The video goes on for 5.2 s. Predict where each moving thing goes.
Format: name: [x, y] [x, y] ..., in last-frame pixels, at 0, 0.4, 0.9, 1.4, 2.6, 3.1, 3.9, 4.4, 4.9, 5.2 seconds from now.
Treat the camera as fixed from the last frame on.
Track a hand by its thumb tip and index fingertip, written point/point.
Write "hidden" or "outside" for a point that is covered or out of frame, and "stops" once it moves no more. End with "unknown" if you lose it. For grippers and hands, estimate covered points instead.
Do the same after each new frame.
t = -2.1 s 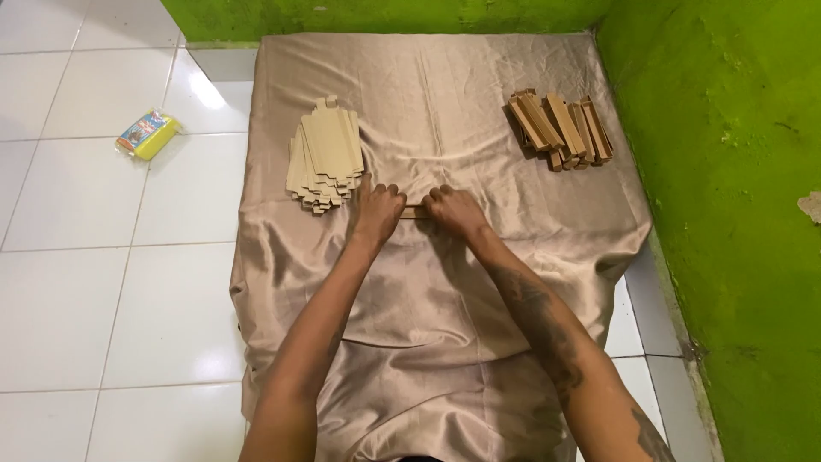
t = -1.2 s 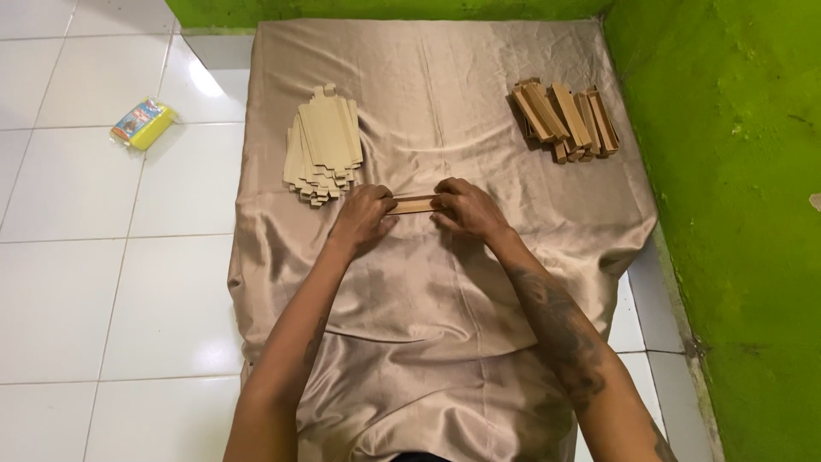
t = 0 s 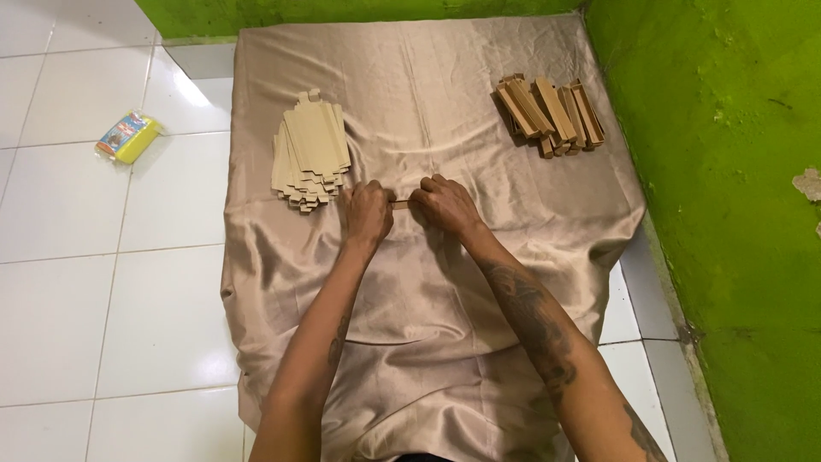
narrow brown cardboard tray: [403, 203] [405, 199] [412, 220] [416, 220] [414, 225] [414, 223] [414, 222] [413, 228] stops
left hand: [388, 203]/[393, 204] [394, 211]/[385, 202] [414, 216]/[411, 196] [412, 208]/[407, 185] [411, 211]/[403, 194] [410, 212]/[402, 193] stops
right hand: [416, 200]/[419, 202] [428, 195]/[426, 176] [418, 194]/[426, 164] [416, 193]/[415, 181] [416, 198]/[413, 186] [411, 175]/[407, 170] [412, 189]/[409, 183] [411, 186]/[410, 184] [411, 188]/[408, 183] [408, 191]/[400, 189]

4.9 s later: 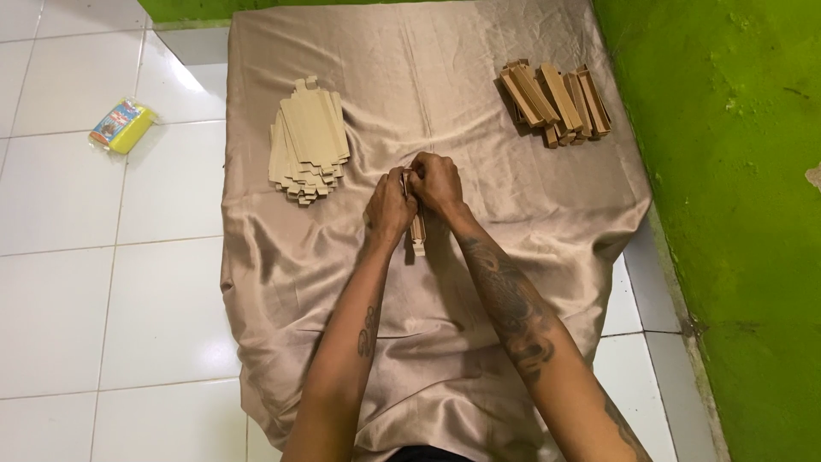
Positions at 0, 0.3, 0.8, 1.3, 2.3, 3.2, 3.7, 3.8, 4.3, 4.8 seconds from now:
left hand: [407, 198]/[403, 172] [407, 198]/[403, 174] [420, 208]/[408, 189] [422, 207]/[388, 155] [416, 207]/[401, 174] [411, 202]/[414, 179] stops

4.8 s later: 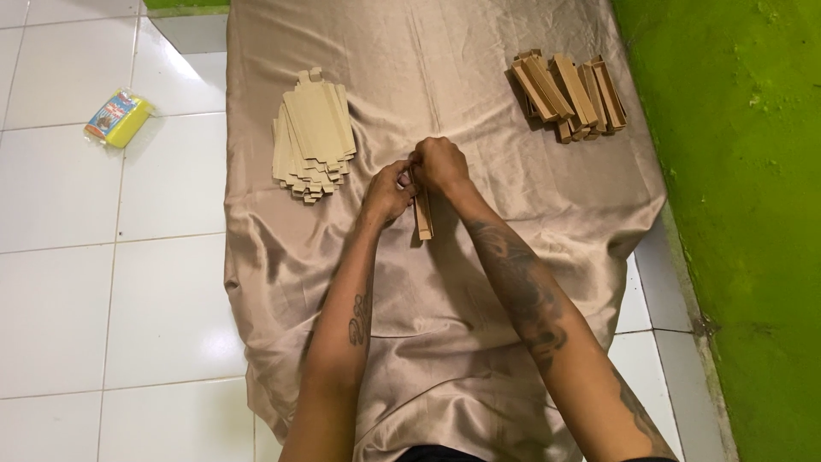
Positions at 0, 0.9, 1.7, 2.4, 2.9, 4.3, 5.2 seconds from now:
narrow brown cardboard tray: [422, 205] [429, 189] [417, 203] [417, 193] [417, 194] [414, 200] [414, 204]
left hand: [415, 190]/[416, 166] [420, 181]/[401, 166] [391, 215]/[392, 208] [394, 214]/[388, 209] [398, 215]/[391, 212] [387, 211]/[391, 200] [380, 214]/[389, 206]
right hand: [418, 169]/[416, 164] [443, 202]/[454, 184] [452, 213]/[450, 207] [449, 183]/[452, 174] [447, 176]/[444, 175] [443, 207]/[444, 186] [443, 213]/[444, 207]

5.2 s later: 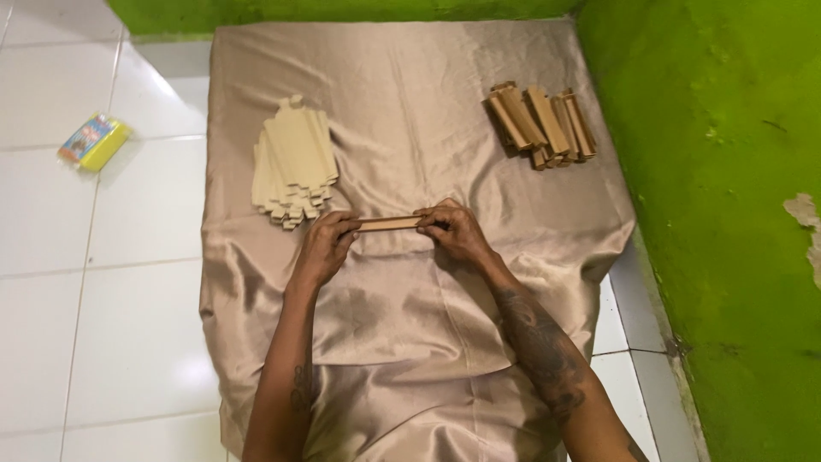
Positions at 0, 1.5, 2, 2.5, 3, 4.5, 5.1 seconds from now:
narrow brown cardboard tray: [389, 223] [386, 229] [386, 230] [394, 227] [394, 238] [551, 125] [551, 125]
left hand: [356, 233]/[365, 225] [356, 230]/[357, 215] [364, 239]/[354, 205] [369, 233]/[367, 218] [369, 237]/[370, 226] [366, 225]/[360, 210] [363, 231]/[365, 220]
right hand: [418, 232]/[418, 226] [427, 233]/[419, 230] [424, 238]/[420, 234] [431, 228]/[437, 216] [423, 250]/[420, 243] [464, 138]/[468, 125] [328, 173]/[337, 178]

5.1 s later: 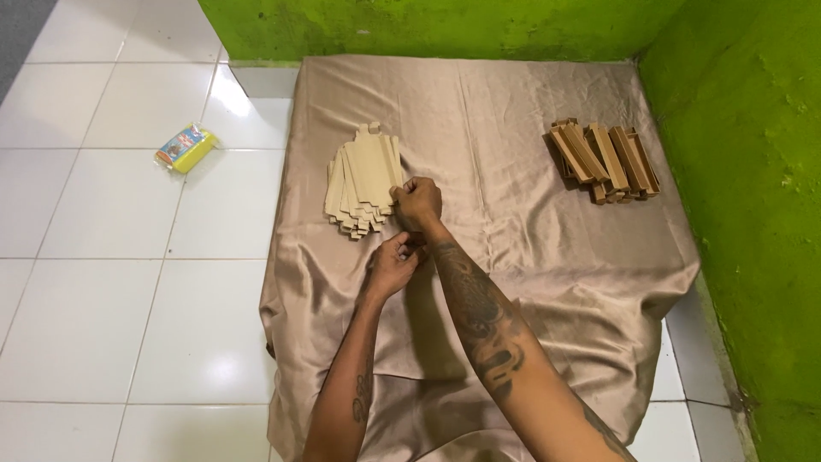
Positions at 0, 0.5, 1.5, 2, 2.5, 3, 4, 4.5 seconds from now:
beige die-cut cardboard blank: [373, 168] [382, 172] [379, 177] [429, 245] [423, 223] [432, 232] stops
left hand: [425, 250]/[428, 239] [423, 248]/[418, 237] [429, 253]/[418, 234] [416, 248]/[413, 242] [412, 244]/[411, 240] [411, 256]/[402, 251] [438, 270]/[427, 238] [434, 275]/[431, 242]
right hand: [393, 192]/[401, 197] [411, 191]/[408, 185] [407, 190]/[406, 189] [467, 237]/[461, 226] [453, 260]/[457, 232] [469, 245]/[464, 240] [439, 265]/[438, 249] [441, 264]/[437, 244]

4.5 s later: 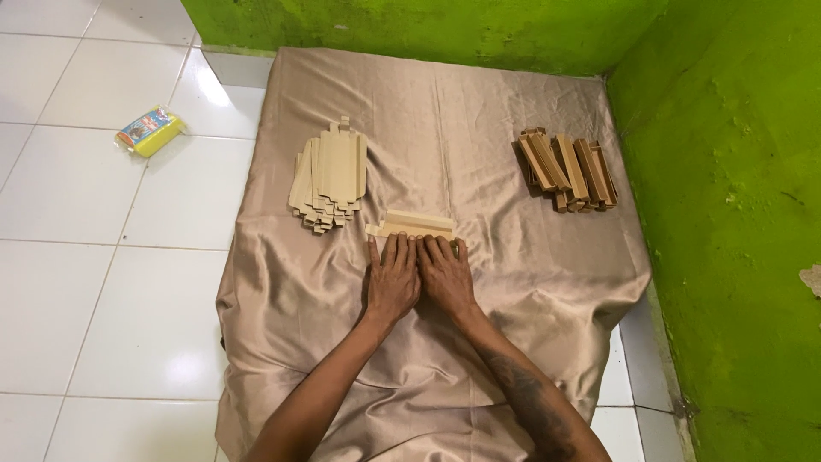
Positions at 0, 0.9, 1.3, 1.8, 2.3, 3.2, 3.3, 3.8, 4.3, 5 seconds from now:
left hand: [414, 273]/[413, 241] [407, 259]/[407, 232] [405, 254]/[403, 230] [394, 256]/[398, 233] [396, 253]/[386, 235] [397, 257]/[390, 234] [398, 256]/[388, 233] [413, 284]/[387, 232] [404, 261]/[376, 223] [410, 265]/[393, 232]
right hand: [421, 262]/[418, 242] [438, 255]/[447, 236] [435, 253]/[443, 235] [422, 256]/[421, 234] [431, 253]/[438, 236] [430, 257]/[438, 235] [429, 257]/[437, 234] [425, 244]/[430, 236] [429, 223]/[427, 219] [416, 232]/[423, 215]

